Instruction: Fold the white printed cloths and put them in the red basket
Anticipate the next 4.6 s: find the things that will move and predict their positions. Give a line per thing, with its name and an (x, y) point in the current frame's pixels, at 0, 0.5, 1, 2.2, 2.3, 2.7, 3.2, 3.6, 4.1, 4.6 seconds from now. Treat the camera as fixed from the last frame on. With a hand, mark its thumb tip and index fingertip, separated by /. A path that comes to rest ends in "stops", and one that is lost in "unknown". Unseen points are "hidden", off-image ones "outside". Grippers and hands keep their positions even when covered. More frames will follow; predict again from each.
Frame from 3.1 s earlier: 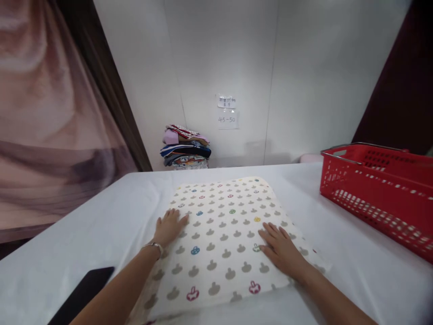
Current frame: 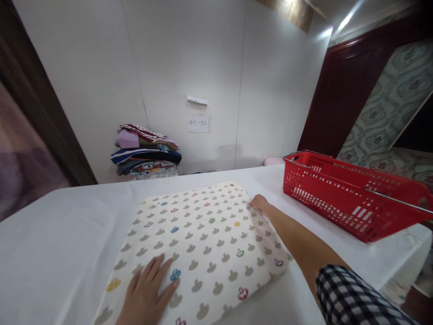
right hand: (251, 205)/(253, 205) (250, 207)/(246, 206) (252, 203)/(251, 204) (245, 201)/(248, 199) (245, 201)/(247, 199) (245, 210)/(242, 208) (248, 200)/(251, 200) (251, 202)/(250, 202) (252, 200)/(251, 197) (248, 195)/(250, 195)

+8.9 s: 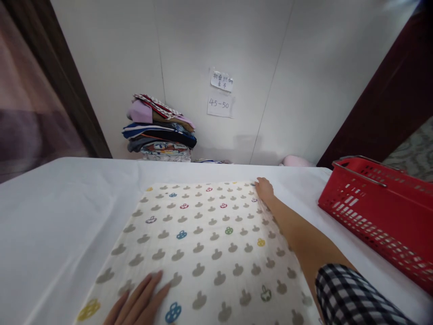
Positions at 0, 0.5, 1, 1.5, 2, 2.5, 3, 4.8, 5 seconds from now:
white mushroom-print cloth: (210, 249) (210, 249) (210, 249) (210, 249) (210, 249) (216, 261) (214, 282) hidden (193, 304)
right hand: (256, 183)/(256, 180) (252, 194)/(252, 189) (303, 263)/(300, 245) (323, 283)/(319, 265) (319, 283)/(319, 266) (349, 293)/(337, 264) outside/(366, 307) unknown

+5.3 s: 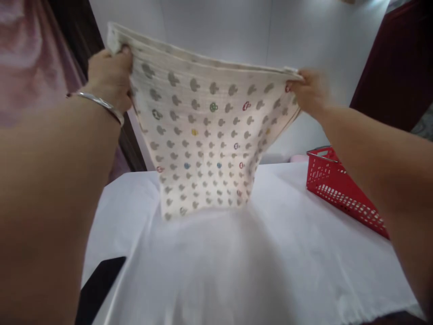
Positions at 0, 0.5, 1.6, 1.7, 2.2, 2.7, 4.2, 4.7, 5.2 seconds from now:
white mushroom-print cloth: (210, 144) (231, 208) (237, 207) (237, 206) (237, 208) (237, 209) (234, 208) stops
right hand: (289, 85)/(288, 91) (292, 229)/(287, 229) (256, 261)/(250, 256) (252, 259)/(247, 256) (258, 263)/(252, 264) (258, 266)/(252, 266) (275, 245)/(269, 243) (279, 224)/(270, 222) (291, 234)/(280, 234)

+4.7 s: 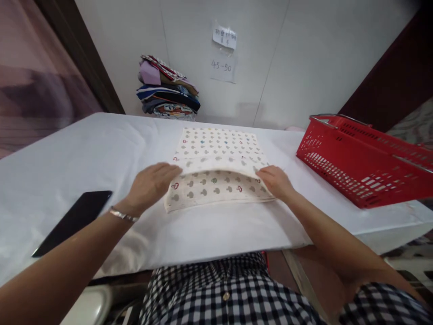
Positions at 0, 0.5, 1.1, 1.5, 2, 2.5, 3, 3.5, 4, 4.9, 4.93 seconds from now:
left hand: (171, 178)/(181, 175) (181, 202)/(189, 200) (178, 149)/(180, 148) (179, 196)/(183, 195) (178, 200)/(182, 199) (191, 202)/(196, 197) (189, 201)/(195, 201) (199, 204)/(197, 203) (199, 202)/(197, 204) (195, 205)/(201, 202) (195, 205)/(201, 203)
right hand: (265, 177)/(256, 176) (272, 187)/(263, 187) (285, 155)/(279, 153) (278, 190)/(271, 190) (281, 192)/(274, 195) (270, 200)/(264, 197) (268, 198)/(262, 196) (267, 190)/(261, 188) (267, 187)/(262, 187) (270, 199)/(263, 197) (270, 199)/(263, 198)

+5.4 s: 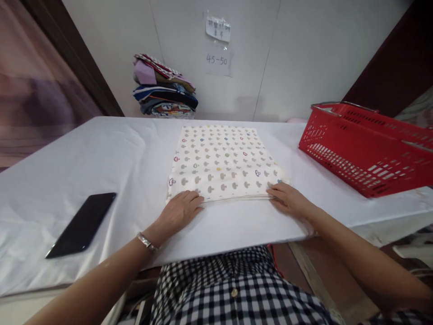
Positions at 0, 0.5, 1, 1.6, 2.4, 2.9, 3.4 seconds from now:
white mushroom-print cloth: (223, 159) (223, 159) (221, 158) (222, 158) (225, 132) (226, 120) (224, 158)
left hand: (202, 206)/(203, 202) (191, 198)/(199, 198) (191, 202)/(200, 199) (201, 198)/(207, 196) (168, 113)/(172, 115) (157, 137)/(169, 135) (171, 202)/(182, 199)
right hand: (274, 201)/(265, 194) (284, 191)/(275, 188) (281, 194)/(272, 190) (270, 195)/(263, 192) (275, 120)/(274, 126) (295, 136)/(285, 138) (282, 192)/(272, 192)

